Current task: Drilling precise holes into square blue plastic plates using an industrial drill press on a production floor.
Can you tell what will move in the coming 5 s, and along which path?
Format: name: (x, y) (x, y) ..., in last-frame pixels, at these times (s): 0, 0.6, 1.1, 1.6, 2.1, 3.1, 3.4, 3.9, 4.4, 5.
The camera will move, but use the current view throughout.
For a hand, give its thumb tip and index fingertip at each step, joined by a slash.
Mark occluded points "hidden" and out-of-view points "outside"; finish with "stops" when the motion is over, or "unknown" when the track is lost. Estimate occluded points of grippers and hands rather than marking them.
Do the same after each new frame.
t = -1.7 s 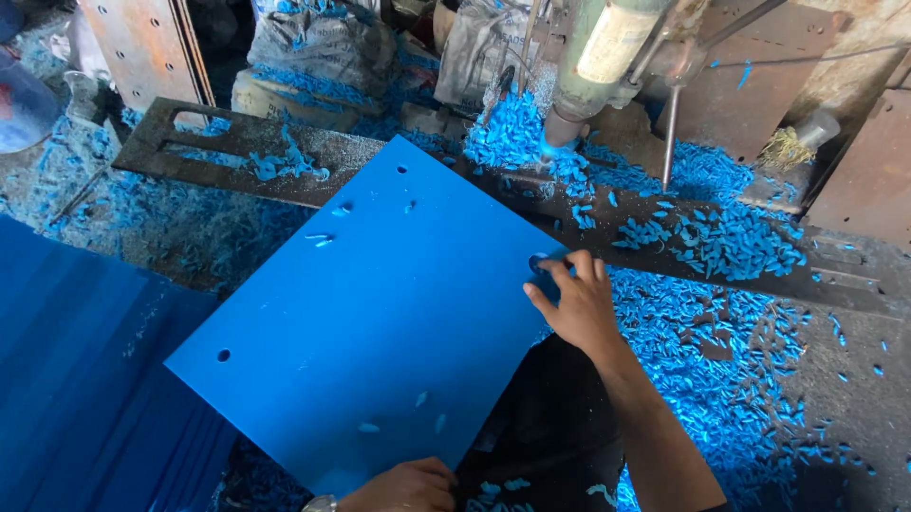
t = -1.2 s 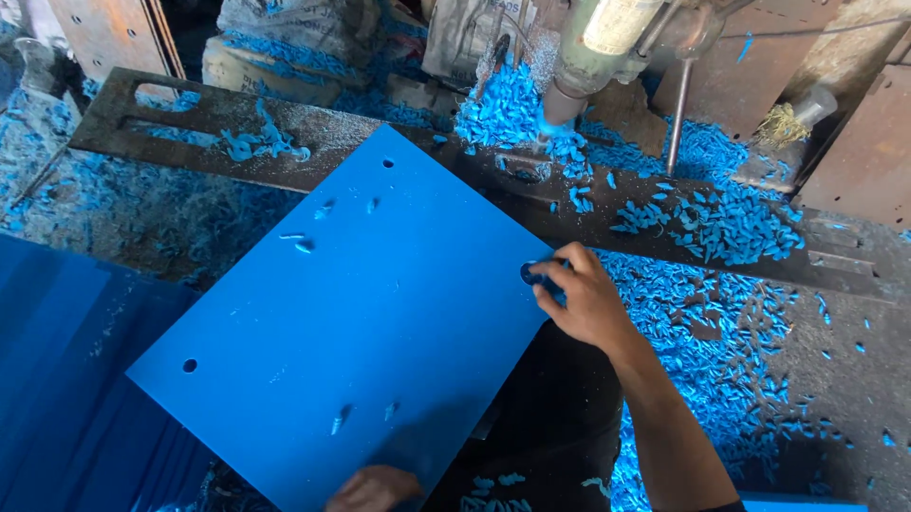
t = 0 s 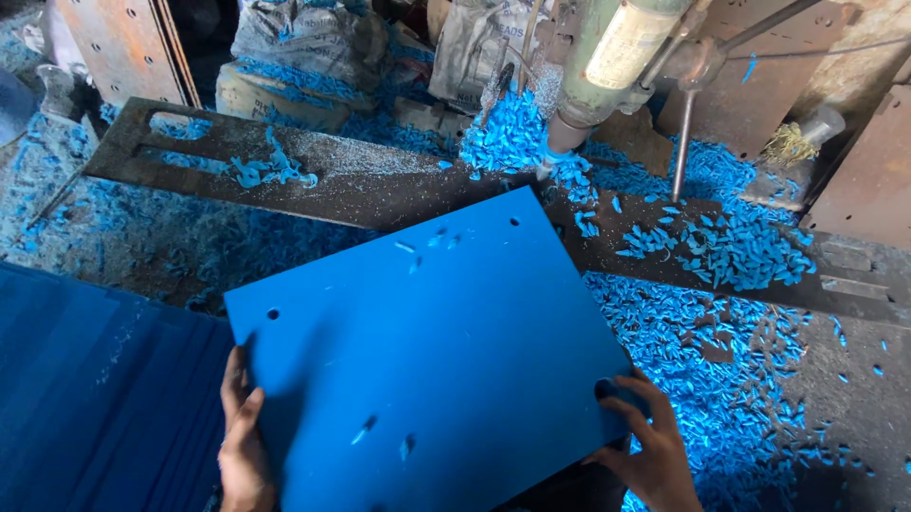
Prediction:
blue plastic plate with corner holes: (427, 363) (439, 316) (437, 313) (443, 320) (437, 311) (431, 310) (431, 311) (432, 314) stops
left hand: (258, 394)/(241, 352) (291, 284)/(266, 255) (337, 271)/(304, 237) (472, 220)/(459, 203) (464, 150)/(456, 163) (509, 207)/(473, 165) (508, 203)/(470, 157) (510, 212)/(469, 157) (507, 216)/(468, 163) (509, 223)/(469, 162)
right hand: (580, 459)/(597, 407) (573, 400)/(592, 355) (566, 409)/(588, 363) (570, 413)/(598, 365) (566, 415)/(592, 363) (570, 409)/(586, 358) (627, 349)/(647, 302) outside/(908, 0) (662, 212)/(663, 195) (713, 79)/(679, 84)

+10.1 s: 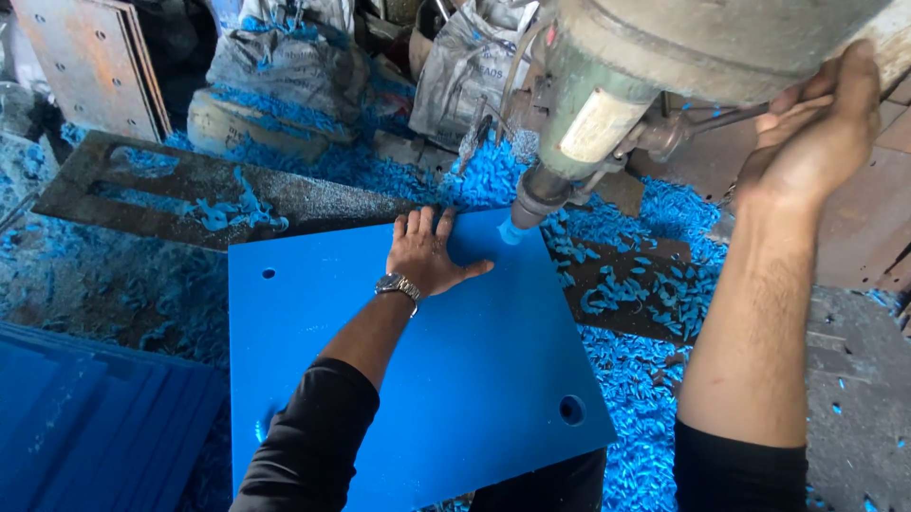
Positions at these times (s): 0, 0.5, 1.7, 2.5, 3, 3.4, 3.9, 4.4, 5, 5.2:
right hand: (871, 62)/(827, 89) (869, 80)/(824, 103) (846, 104)/(809, 129) (838, 120)/(803, 136) (834, 133)/(792, 164) (843, 152)/(792, 179) (826, 156)/(787, 173) (828, 169)/(782, 179) (824, 168)/(782, 179) (817, 181)/(768, 199)

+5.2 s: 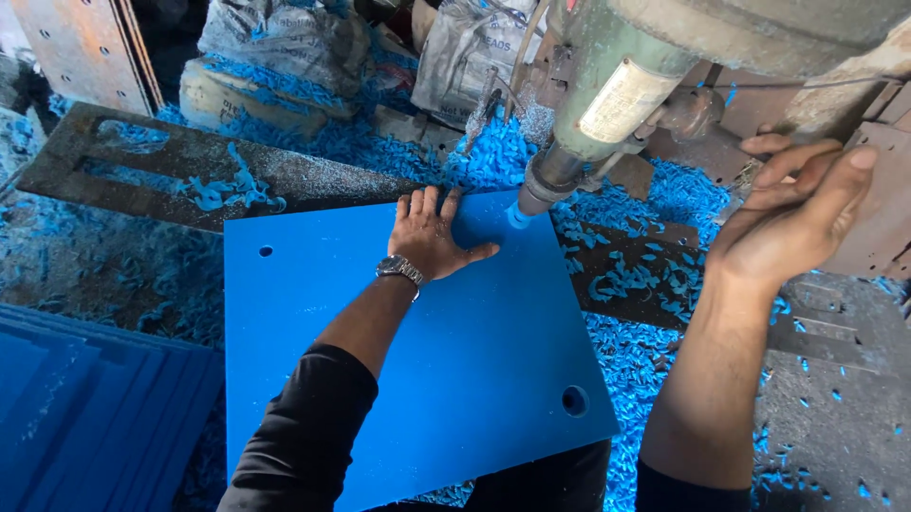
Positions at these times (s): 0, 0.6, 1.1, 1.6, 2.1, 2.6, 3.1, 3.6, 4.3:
spoked metal drill press feed handle: (695, 114) (702, 106) (713, 104) (696, 108) (687, 109) (682, 105) (687, 109) (692, 113) (696, 117)
right hand: (870, 165)/(808, 184) (873, 165)/(805, 189) (862, 177)/(796, 199) (849, 188)/(787, 213) (838, 198)/(780, 211) stops

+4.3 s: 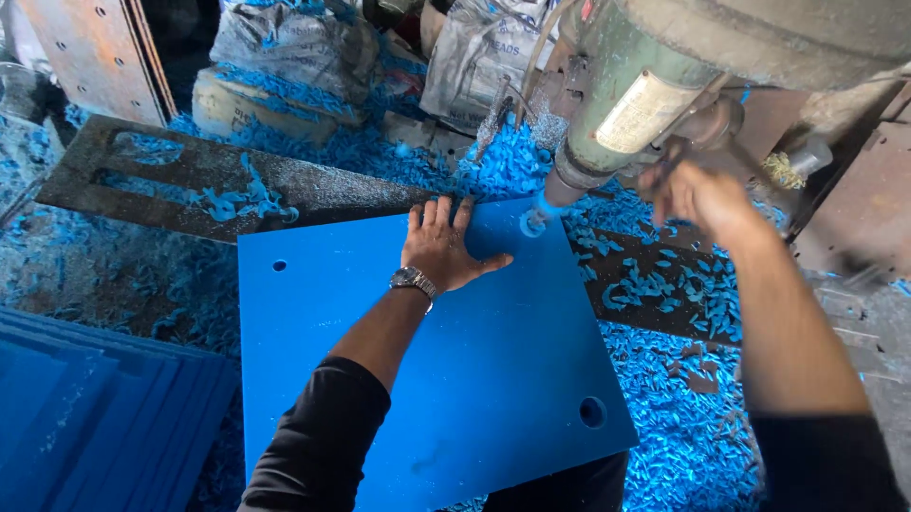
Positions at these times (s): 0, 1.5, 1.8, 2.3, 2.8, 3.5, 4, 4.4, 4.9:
blue plastic plate with corner holes: (427, 364) (424, 454) (423, 457) (421, 454) (420, 453) (438, 443) (423, 435) (405, 385) (389, 425)
curled blue plastic shaving: hidden (558, 307) (568, 311) (586, 309) (507, 330) hidden hidden hidden hidden
left hand: (509, 260)/(468, 200) (532, 348)/(495, 275) (536, 354)/(500, 278) (535, 354)/(501, 278) (515, 351)/(500, 277) outside/(500, 456) outside outside/(318, 429) (248, 419)/(226, 358)
right hand: (672, 140)/(655, 193) (541, 311)/(554, 316) (556, 327)/(565, 326) (600, 295)/(591, 303) (507, 313)/(495, 334) (626, 442)/(638, 413) (562, 348)/(576, 306) (551, 334)/(569, 297) (553, 489)/(564, 416)

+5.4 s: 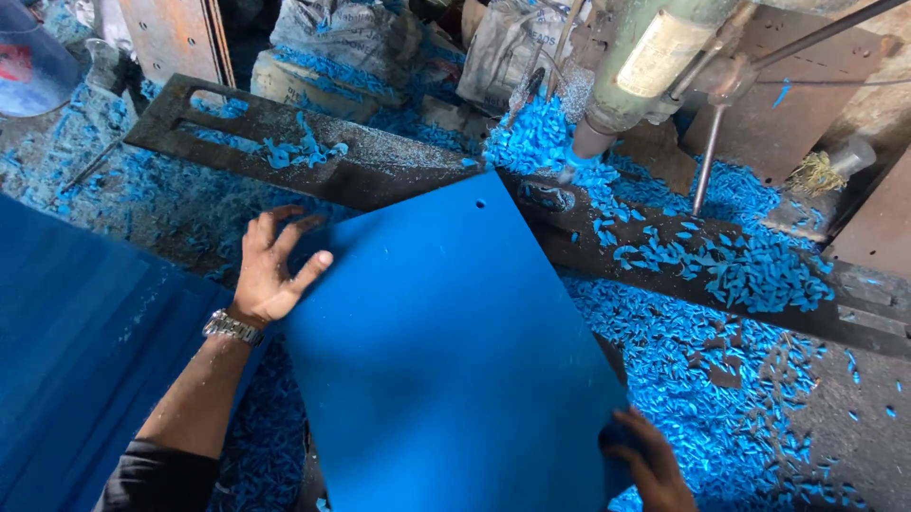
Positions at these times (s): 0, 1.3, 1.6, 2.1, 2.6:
blue plastic plate with corner holes: (455, 367) (477, 333) (480, 335) (477, 330) (476, 328)
left hand: (330, 259)/(320, 222) (490, 204)/(473, 169) (532, 201)/(494, 161) (541, 206)/(506, 165) (541, 216)/(505, 168)
right hand: (595, 495)/(609, 445) (608, 476)/(610, 449) (606, 473)/(606, 456) outside (870, 185)/(848, 172)

